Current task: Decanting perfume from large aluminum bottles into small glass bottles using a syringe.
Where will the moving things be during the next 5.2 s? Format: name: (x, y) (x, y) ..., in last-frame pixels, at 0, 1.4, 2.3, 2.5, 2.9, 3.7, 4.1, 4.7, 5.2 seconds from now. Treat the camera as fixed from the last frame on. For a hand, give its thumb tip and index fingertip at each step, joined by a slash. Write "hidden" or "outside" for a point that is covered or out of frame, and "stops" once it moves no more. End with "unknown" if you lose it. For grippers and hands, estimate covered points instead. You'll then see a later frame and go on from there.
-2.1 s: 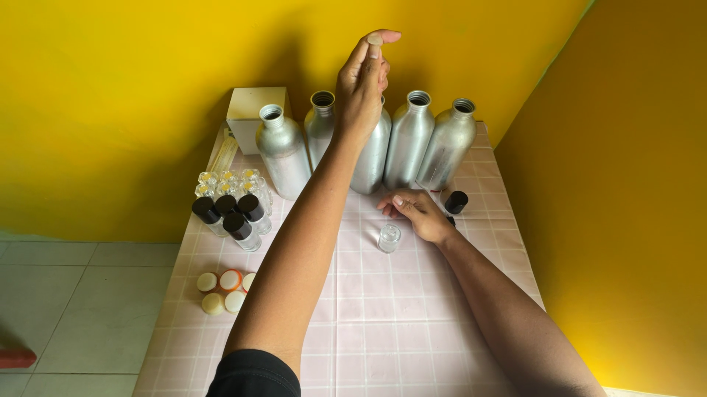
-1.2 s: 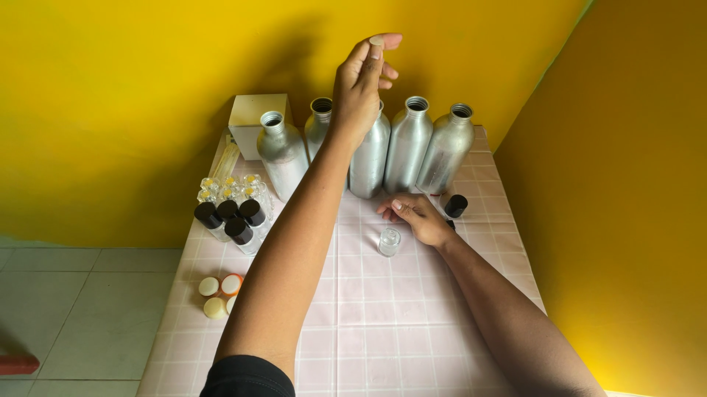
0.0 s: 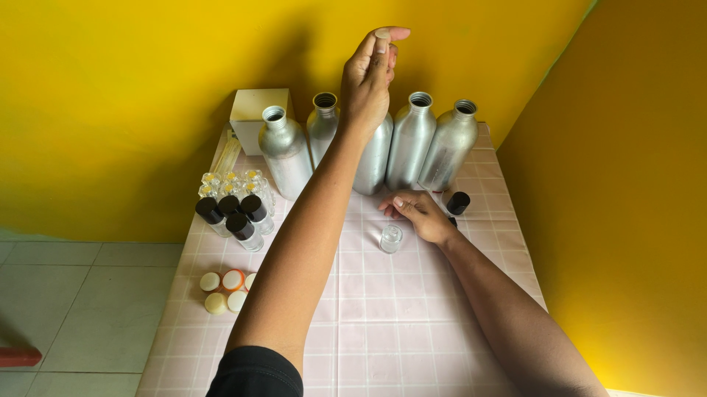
clear plastic syringe with teal needle hub: (381, 72) (380, 71) (379, 69) (378, 68) (378, 69) (374, 62) (375, 62) (357, 30) (366, 37)
left hand: (386, 41)/(409, 37) (385, 38)/(406, 47) (384, 35)/(406, 35) (380, 35)/(404, 34) (381, 35)/(405, 32) (372, 13)/(387, 13) (374, 18)/(398, 29) outside/(384, 12) (361, 1)/(382, 20)

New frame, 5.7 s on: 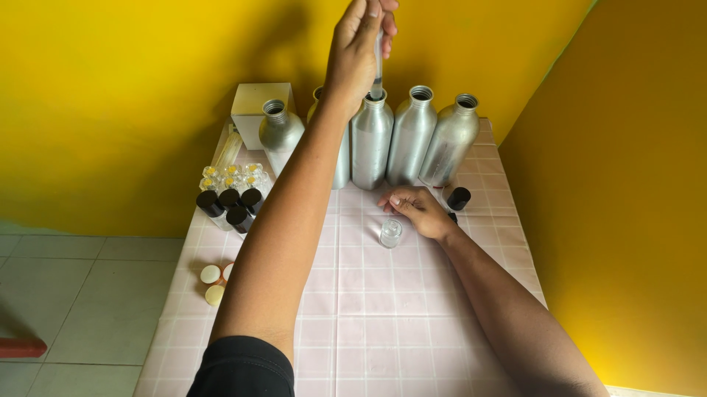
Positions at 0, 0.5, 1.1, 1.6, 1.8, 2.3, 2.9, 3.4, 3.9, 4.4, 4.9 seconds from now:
clear plastic syringe with teal needle hub: (378, 57) (381, 63) (378, 65) (378, 63) (377, 64) (363, 33) (324, 106) (331, 151) (336, 155) (339, 156) (342, 160)
small uncapped clear glass bottle: (390, 233) (390, 233) (390, 233) (390, 233) (390, 233) (390, 233) (390, 233) (383, 208) stops
left hand: (375, 3)/(399, 7) (385, 23)/(403, 39) (381, 26)/(396, 40) (381, 23)/(398, 36) (381, 24)/(398, 36) outside/(379, 13) (232, 57)/(321, 51) (278, 110)/(329, 92) (299, 121)/(336, 104) (304, 121)/(338, 105) (308, 126)/(340, 108)
right hand: (391, 200)/(381, 208) (391, 199)/(382, 207) (391, 199)/(381, 207) (390, 199)/(382, 207) (390, 199)/(381, 207) (393, 195)/(382, 204) (421, 253)/(392, 210) (384, 228)/(386, 206) stops

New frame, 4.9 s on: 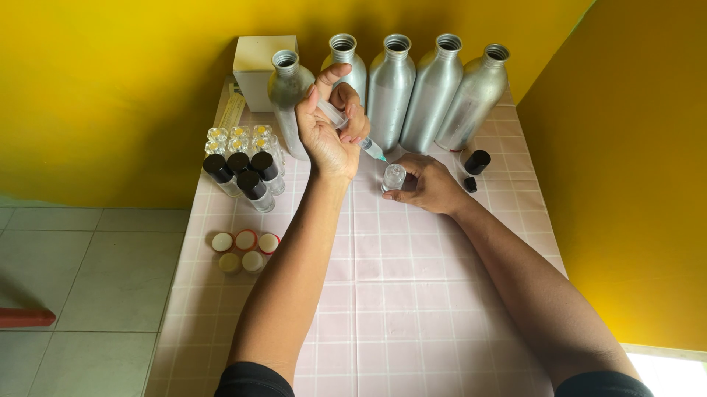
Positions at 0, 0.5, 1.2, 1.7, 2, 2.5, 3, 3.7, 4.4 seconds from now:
left hand: (311, 90)/(346, 68) (299, 89)/(330, 67) (301, 88)/(328, 65) (301, 89)/(325, 63) stops

